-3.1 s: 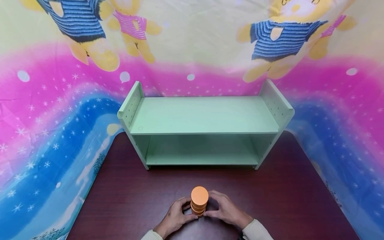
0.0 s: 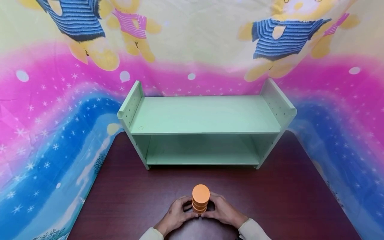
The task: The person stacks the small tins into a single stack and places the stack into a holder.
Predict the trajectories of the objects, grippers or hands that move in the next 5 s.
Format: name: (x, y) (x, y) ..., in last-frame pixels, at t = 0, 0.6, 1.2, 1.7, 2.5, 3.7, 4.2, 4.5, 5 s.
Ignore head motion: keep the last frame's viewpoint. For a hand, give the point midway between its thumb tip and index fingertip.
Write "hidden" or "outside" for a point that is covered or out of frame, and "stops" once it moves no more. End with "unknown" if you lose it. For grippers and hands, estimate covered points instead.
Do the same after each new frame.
stack of small orange tins: (200, 199) (201, 194) (204, 186) (203, 180) (205, 169) (204, 152) (204, 143) (205, 139) (206, 129)
left hand: (201, 209) (202, 204) (203, 197) (203, 191) (204, 182) (202, 166) (202, 159) (203, 155) (204, 147)
right hand: (200, 206) (201, 201) (203, 195) (204, 189) (205, 180) (204, 165) (204, 158) (205, 154) (207, 147)

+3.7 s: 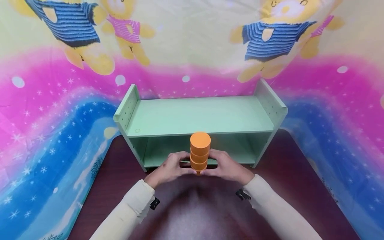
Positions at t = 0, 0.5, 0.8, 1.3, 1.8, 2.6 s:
stack of small orange tins: (200, 152) (199, 143) (200, 139) (201, 130) (201, 122) (202, 108)
left hand: (199, 167) (198, 159) (198, 155) (200, 147) (200, 141) (200, 126)
right hand: (200, 165) (200, 158) (201, 154) (203, 147) (203, 139) (203, 125)

